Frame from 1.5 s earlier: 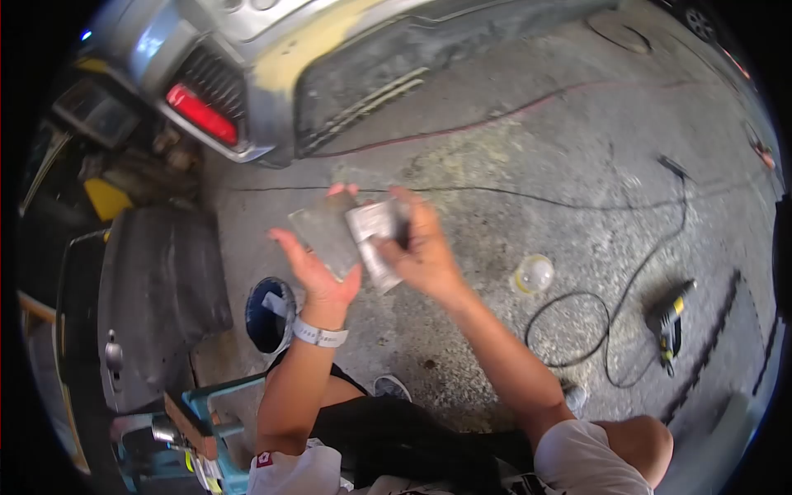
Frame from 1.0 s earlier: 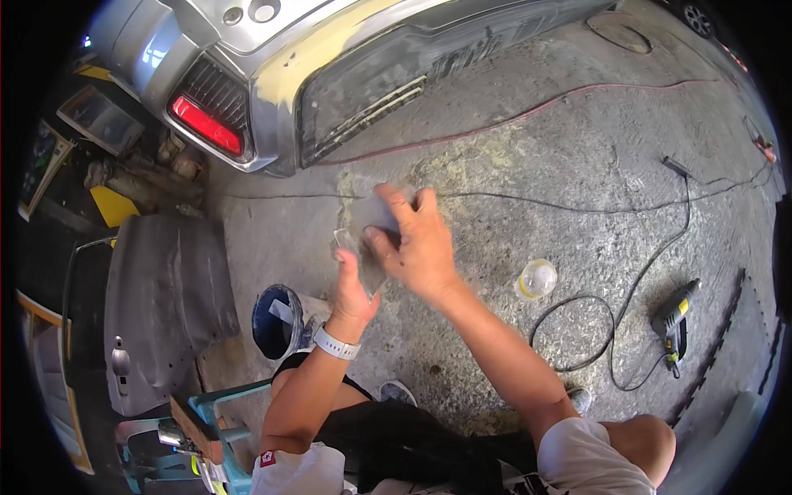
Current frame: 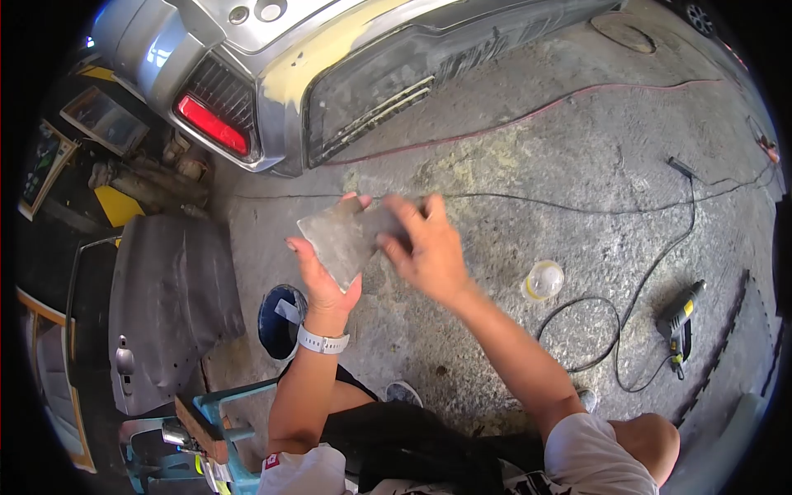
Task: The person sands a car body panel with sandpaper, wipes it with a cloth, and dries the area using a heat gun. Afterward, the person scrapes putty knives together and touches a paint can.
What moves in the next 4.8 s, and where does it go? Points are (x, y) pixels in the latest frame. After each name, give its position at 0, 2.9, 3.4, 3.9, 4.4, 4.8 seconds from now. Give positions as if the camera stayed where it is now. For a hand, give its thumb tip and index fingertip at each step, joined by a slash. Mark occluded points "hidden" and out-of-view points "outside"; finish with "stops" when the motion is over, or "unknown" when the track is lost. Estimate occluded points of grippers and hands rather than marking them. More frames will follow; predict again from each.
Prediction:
large rectangular metal putty blade: (335, 240) hidden hidden hidden (323, 236) (363, 254)
putty-stained metal scraper blade: (385, 225) hidden hidden hidden (377, 292) (389, 222)

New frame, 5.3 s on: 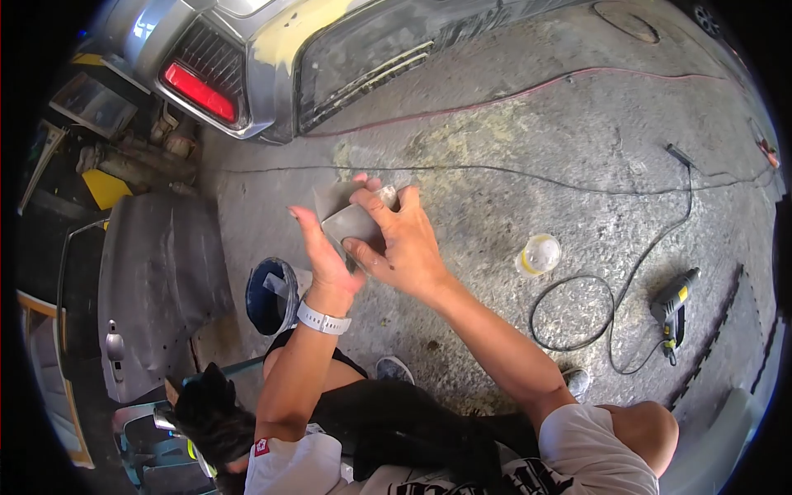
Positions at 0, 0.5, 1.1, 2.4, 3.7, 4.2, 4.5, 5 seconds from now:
large rectangular metal putty blade: (337, 213) (347, 222) (329, 197) (319, 195) (318, 194) (395, 213) (389, 218) (351, 204)
putty-stained metal scraper blade: (358, 224) (375, 181) (352, 221) (355, 242) (367, 218) (452, 147) (473, 146) (461, 248)
left hand: (279, 208)/(361, 178) (277, 215)/(349, 175) (272, 196)/(352, 167) (267, 196)/(326, 155) (294, 187)/(297, 194) (381, 196)/(372, 198) (382, 188)/(377, 183) (331, 200)/(328, 204)
right hand: (354, 246)/(357, 197) (365, 194)/(385, 141) (349, 243)/(351, 196) (345, 255)/(352, 201) (399, 238)/(366, 216) (467, 173)/(458, 145) (494, 158)/(484, 130) (467, 230)/(465, 224)

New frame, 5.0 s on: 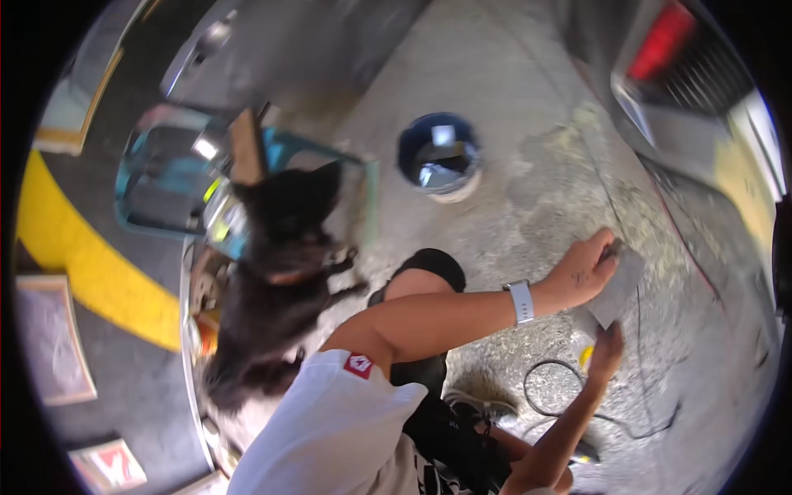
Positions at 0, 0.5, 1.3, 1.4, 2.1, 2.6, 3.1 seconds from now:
large rectangular metal putty blade: (615, 285) (406, 342) outside outside outside (179, 457) (173, 445)
putty-stained metal scraper blade: (587, 324) (477, 363) (193, 385) (170, 381) hidden hidden hidden
putty-coated stirring stick: hidden (197, 338) (197, 338) (197, 338) (197, 338) (201, 340) (209, 352)
left hand: (611, 258)/(606, 253) (383, 326)/(386, 316) outside outside outside (177, 454)/(179, 453) (170, 440)/(173, 439)
right hand: (601, 326)/(603, 318) (403, 433)/(423, 398) (192, 418)/(186, 405) (179, 405)/(175, 395) (189, 325)/(186, 321) (194, 329)/(194, 324) (205, 356)/(203, 348)

